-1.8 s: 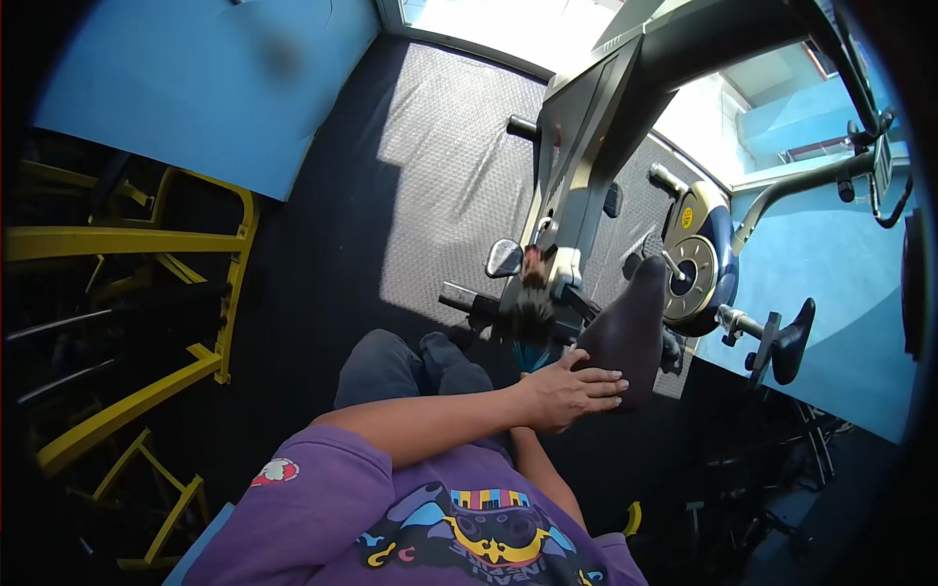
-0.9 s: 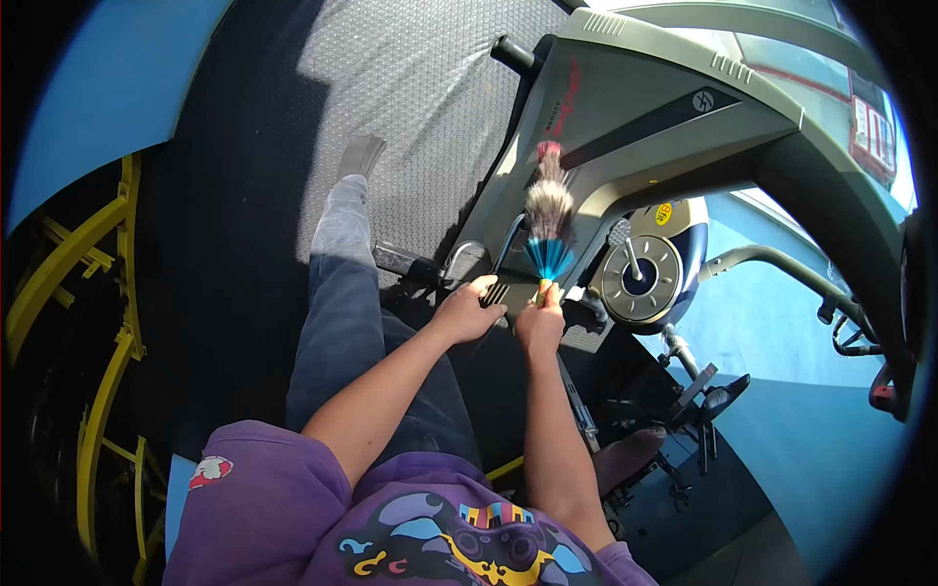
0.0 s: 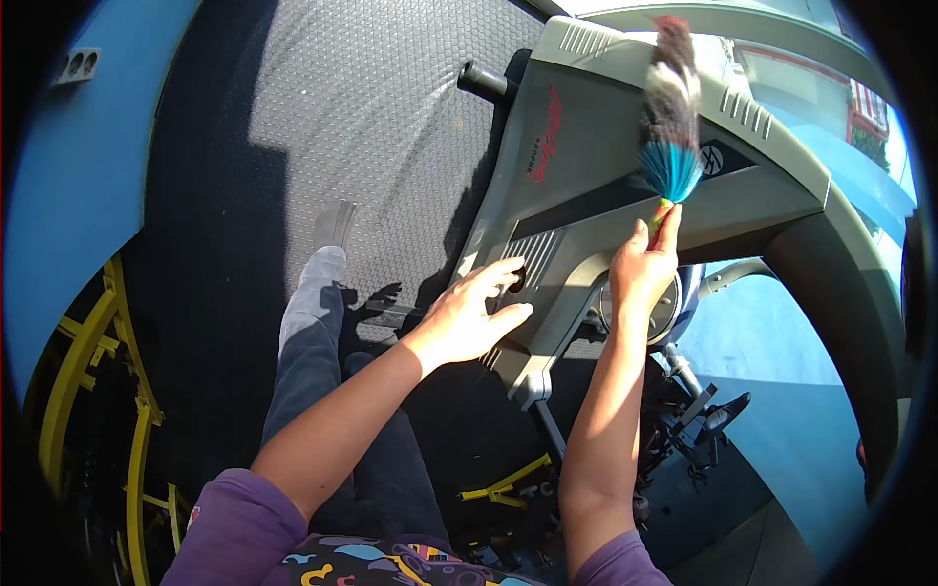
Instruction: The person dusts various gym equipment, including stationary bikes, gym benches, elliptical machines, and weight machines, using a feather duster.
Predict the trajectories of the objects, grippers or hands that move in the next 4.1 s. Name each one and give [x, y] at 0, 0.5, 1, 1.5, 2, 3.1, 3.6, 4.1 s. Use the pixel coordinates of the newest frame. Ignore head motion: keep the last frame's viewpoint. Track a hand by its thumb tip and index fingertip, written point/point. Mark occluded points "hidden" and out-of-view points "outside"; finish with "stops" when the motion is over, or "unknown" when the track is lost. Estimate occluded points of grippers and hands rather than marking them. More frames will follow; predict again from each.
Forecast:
feather duster with blue collar: [671, 125] [564, 56] [505, 214] [472, 274] [449, 277] [455, 411] [456, 391] [494, 434]
left hand: [525, 314]/[515, 261] [451, 278]/[443, 236] [433, 277]/[424, 245] [426, 330]/[416, 295] [404, 344]/[393, 317] [404, 416]/[393, 401] [389, 441]/[378, 429] [391, 466]/[381, 452]
right hand: [642, 224]/[681, 203] [581, 114]/[596, 94] [541, 251]/[543, 246] [508, 286]/[513, 286] [467, 307]/[473, 303] [448, 449]/[463, 430] [462, 442]/[474, 423] [472, 473]/[486, 461]

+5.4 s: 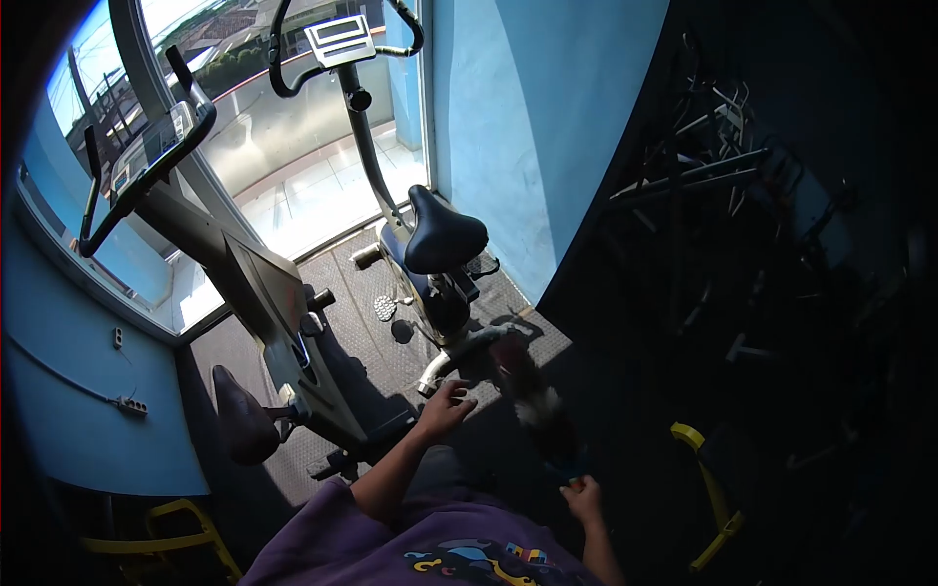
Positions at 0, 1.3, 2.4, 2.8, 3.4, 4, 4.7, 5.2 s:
feather duster with blue collar: [542, 416] [460, 172] [394, 77] [392, 110] [380, 124] [414, 168] [398, 203] [407, 219]
left hand: [475, 401]/[466, 384] [429, 169]/[417, 164] [421, 170]/[410, 165] [424, 168]/[414, 166] [425, 167]/[413, 156] [426, 166]/[413, 158] [411, 163]/[395, 162] [416, 168]/[404, 167]
right hand: [562, 489]/[576, 485] [514, 194]/[515, 192] [440, 83]/[438, 80] [418, 134]/[419, 138] [402, 151]/[402, 156] [452, 185]/[455, 189] [420, 222]/[423, 227] [448, 210]/[453, 211]

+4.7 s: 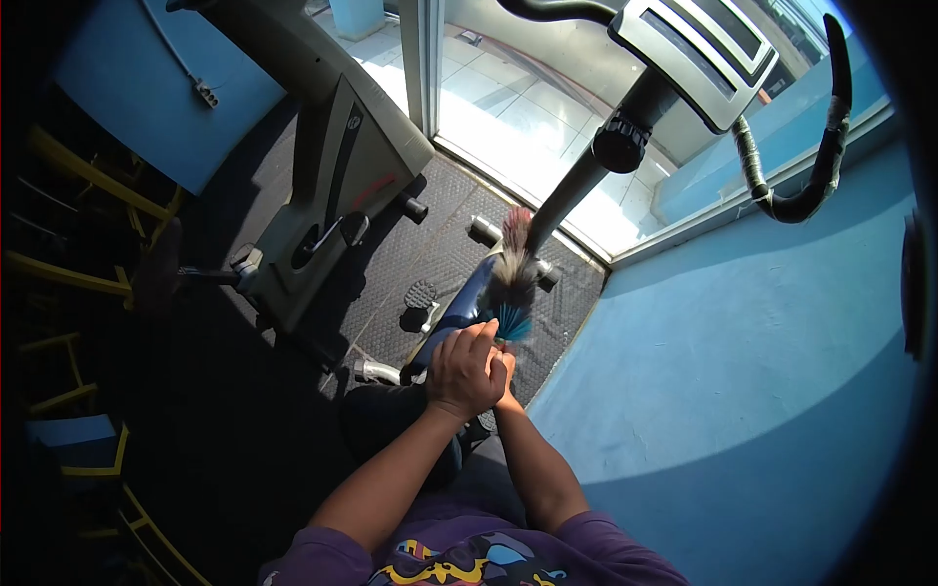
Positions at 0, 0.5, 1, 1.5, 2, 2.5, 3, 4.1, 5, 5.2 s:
feather duster with blue collar: [511, 286] [482, 319] [507, 360] [531, 298] [538, 273] [514, 328] [521, 324] [507, 355] [489, 387] [458, 433]
left hand: [498, 355]/[492, 321] [502, 360]/[498, 334] [504, 363]/[506, 338] [514, 376]/[516, 336] [519, 362]/[523, 331] [517, 357]/[516, 333] [518, 357]/[516, 334] [507, 373]/[517, 352] [510, 380]/[515, 362] [509, 378]/[512, 361]
right hand: [488, 338]/[490, 338] [514, 379]/[521, 379] [531, 428]/[535, 431] [542, 343]/[542, 345] [558, 306]/[558, 311] [496, 333]/[488, 341] [505, 335]/[504, 341] [469, 389]/[478, 390] [441, 439]/[463, 432] [424, 484]/[442, 475]

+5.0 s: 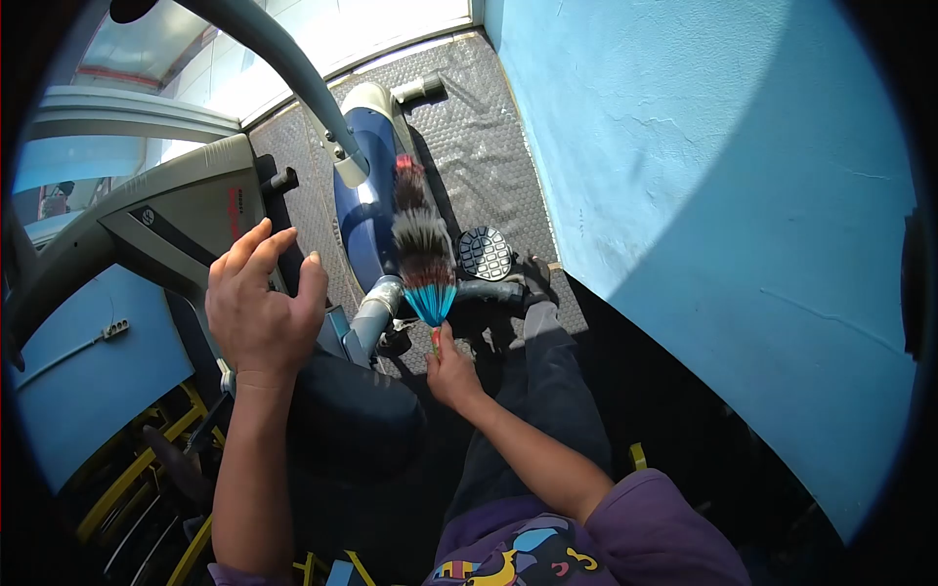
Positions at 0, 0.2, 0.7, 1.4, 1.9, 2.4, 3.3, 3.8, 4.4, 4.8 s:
feather duster with blue collar: [422, 252] [464, 321] [455, 299] [467, 313] [487, 328] [414, 215] [498, 348] [475, 344] [390, 338] [376, 366]
left hand: [306, 263]/[288, 235] [305, 261]/[287, 237] [301, 257]/[285, 234] [295, 260]/[275, 240] [291, 259]/[268, 238] [289, 263]/[268, 240] [260, 268]/[240, 245] [472, 485]/[448, 478] [435, 464]/[421, 452] [394, 474]/[385, 464]
right hand: [432, 357]/[452, 324] [482, 408]/[496, 378] [462, 328]/[468, 318] [523, 317]/[524, 313] [583, 315]/[571, 298] [490, 249]/[485, 238] [540, 363]/[541, 347] [511, 359]/[509, 350] [450, 378]/[449, 363] [408, 397]/[418, 384]

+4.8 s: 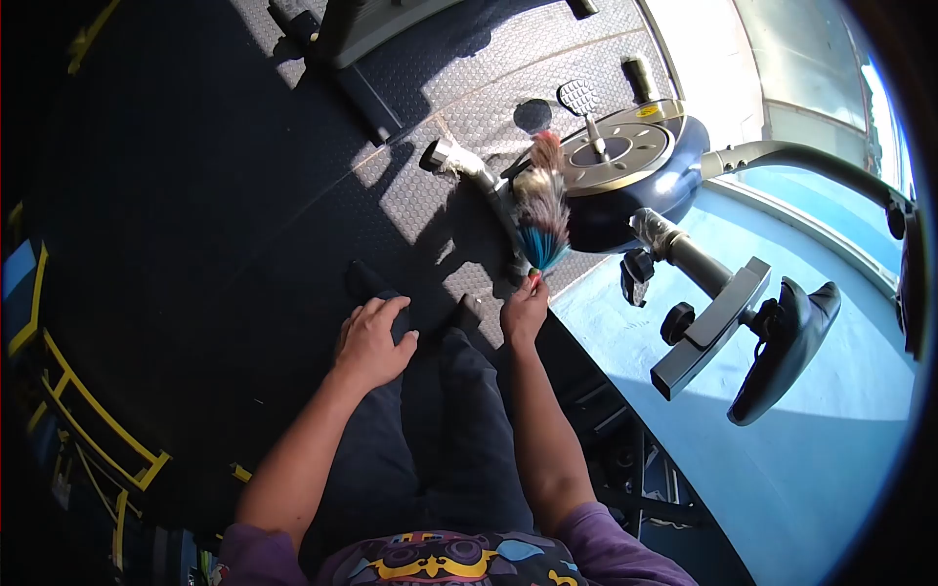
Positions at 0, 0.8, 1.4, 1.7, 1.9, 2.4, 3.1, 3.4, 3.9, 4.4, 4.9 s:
feather duster with blue collar: [541, 209] [538, 185] [551, 175] [605, 132] [635, 109] [690, 114] [691, 79] [665, 81] [623, 97] [539, 137] [498, 379]
left hand: [411, 332]/[403, 299] [440, 204]/[433, 185] [448, 205]/[441, 189] [487, 185]/[481, 169] [506, 174]/[501, 159] [548, 157]/[538, 146] [529, 167]/[520, 156] [525, 181]/[515, 167] [512, 171]/[502, 156] [371, 230]/[365, 207] [245, 384]/[239, 345]
right hand: [532, 277]/[542, 277] [496, 225]/[505, 238] [524, 223]/[519, 234] [593, 167]/[582, 176] [612, 132]/[607, 139] [634, 126]/[640, 131] [671, 105]/[669, 110] [674, 101]/[674, 105] [656, 103]/[658, 112] [525, 213]/[542, 209] [453, 472]/[473, 448]

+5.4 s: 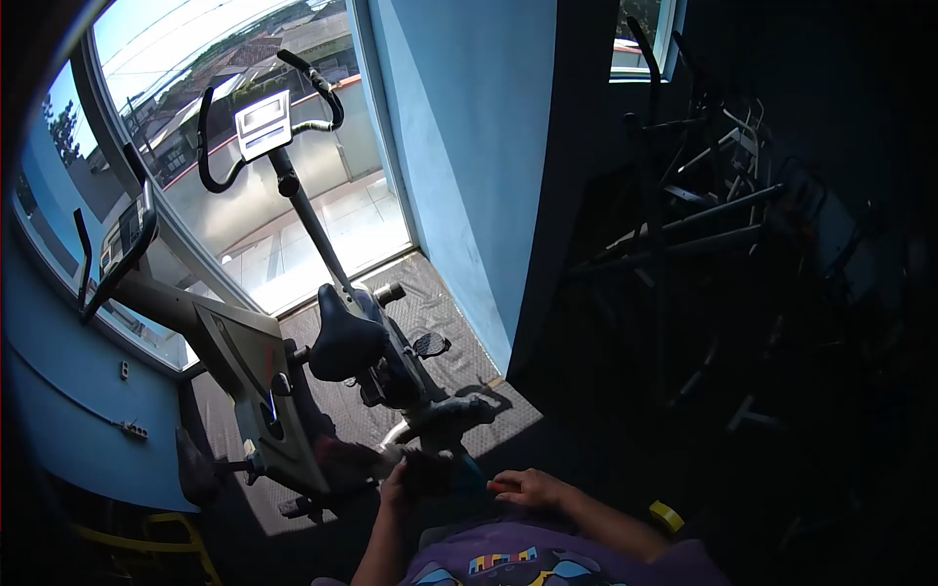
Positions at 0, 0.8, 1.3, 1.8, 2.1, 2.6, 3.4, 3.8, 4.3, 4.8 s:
feather duster with blue collar: [410, 469] [606, 416] [682, 350] [672, 184] [680, 249] [676, 278] [688, 234] [673, 187] [693, 229] [707, 289]
left hand: [404, 462]/[417, 458] [605, 350]/[595, 322] [688, 315]/[677, 305] [690, 200]/[675, 186] [662, 180]/[647, 163] [659, 165]/[645, 165] [642, 151]/[640, 159] [646, 161]/[646, 164] [681, 227]/[665, 214] [680, 257]/[674, 242]
right hand: [499, 501]/[495, 484] [630, 472]/[630, 467] [685, 417]/[691, 415] [690, 239]/[687, 241] [685, 284]/[684, 290] [678, 311]/[680, 313] [712, 265]/[713, 267] [714, 218]/[715, 216] [730, 258]/[731, 256] [735, 322]/[735, 329]

